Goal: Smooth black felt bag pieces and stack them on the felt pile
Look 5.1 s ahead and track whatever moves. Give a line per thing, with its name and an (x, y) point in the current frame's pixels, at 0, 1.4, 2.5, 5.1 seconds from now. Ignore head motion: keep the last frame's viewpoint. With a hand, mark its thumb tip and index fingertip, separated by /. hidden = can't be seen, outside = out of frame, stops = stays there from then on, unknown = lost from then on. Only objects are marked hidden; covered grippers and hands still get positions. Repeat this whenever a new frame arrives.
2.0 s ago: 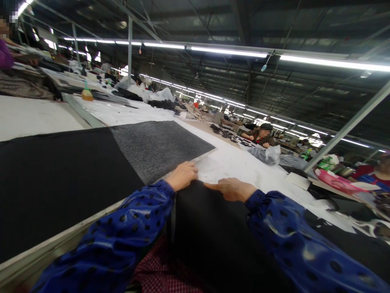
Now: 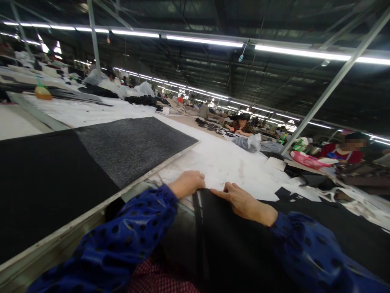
black felt bag piece: (247, 244) (235, 237) (235, 235) hidden
left hand: (201, 185)/(202, 190) (188, 182)/(191, 183) (187, 178)/(190, 181) (77, 178)/(78, 179)
right hand: (234, 200)/(211, 191) (219, 192)/(196, 187) (219, 191)/(193, 185) (202, 177)/(191, 175)

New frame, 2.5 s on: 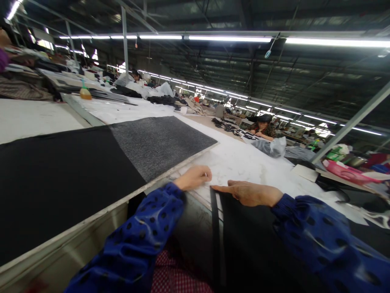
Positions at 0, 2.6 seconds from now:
left hand: (208, 179)/(210, 182) (115, 169)/(114, 170)
right hand: (241, 196)/(213, 187) (229, 181)/(216, 177)

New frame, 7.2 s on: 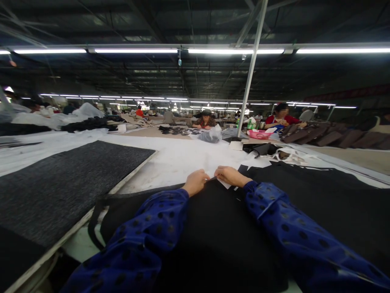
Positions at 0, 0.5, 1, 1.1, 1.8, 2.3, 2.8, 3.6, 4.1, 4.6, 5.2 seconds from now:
black felt bag piece: (210, 232) (210, 234) (213, 234) (214, 234) (203, 239) (199, 238) (190, 239) (178, 244) (197, 241) (230, 223) (218, 234)
left hand: (205, 180)/(210, 181) (205, 181)/(210, 183) (204, 183)/(211, 183) (204, 183)/(212, 183) (184, 186)/(190, 188) (179, 187)/(185, 190) (160, 192)/(170, 194) (137, 196)/(148, 198) (139, 194)/(146, 194) (177, 191)/(183, 191) (164, 196)/(169, 198)
right hand: (219, 177)/(216, 178) (216, 178)/(218, 181) (220, 177)/(220, 180) (222, 175)/(217, 177) (220, 182)/(205, 183) (209, 186)/(198, 188) unknown

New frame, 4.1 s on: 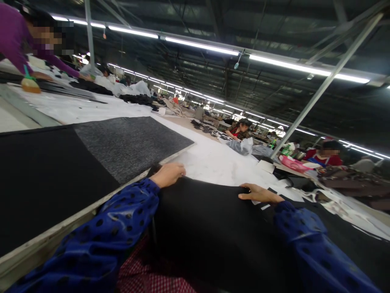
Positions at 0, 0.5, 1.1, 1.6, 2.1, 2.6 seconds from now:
black felt bag piece: (216, 236) (252, 237) (241, 241) (235, 239) (232, 238) (225, 235)
left hand: (180, 175)/(184, 177) (212, 187)/(216, 189) (200, 186)/(203, 189) (198, 186)/(199, 190) (187, 183)/(190, 186) (185, 180)/(186, 185)
right hand: (238, 195)/(237, 189) (284, 188)/(279, 186) (235, 199)/(220, 192) (230, 199)/(209, 192) (220, 197)/(200, 189) (211, 192)/(190, 187)

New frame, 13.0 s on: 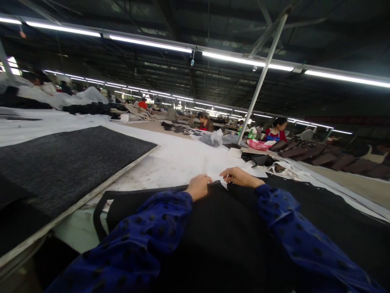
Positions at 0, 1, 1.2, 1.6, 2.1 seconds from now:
right hand: (227, 178)/(221, 176) (221, 181)/(221, 185) (220, 182)/(221, 187) (223, 183)/(221, 186) (221, 186)/(212, 188)

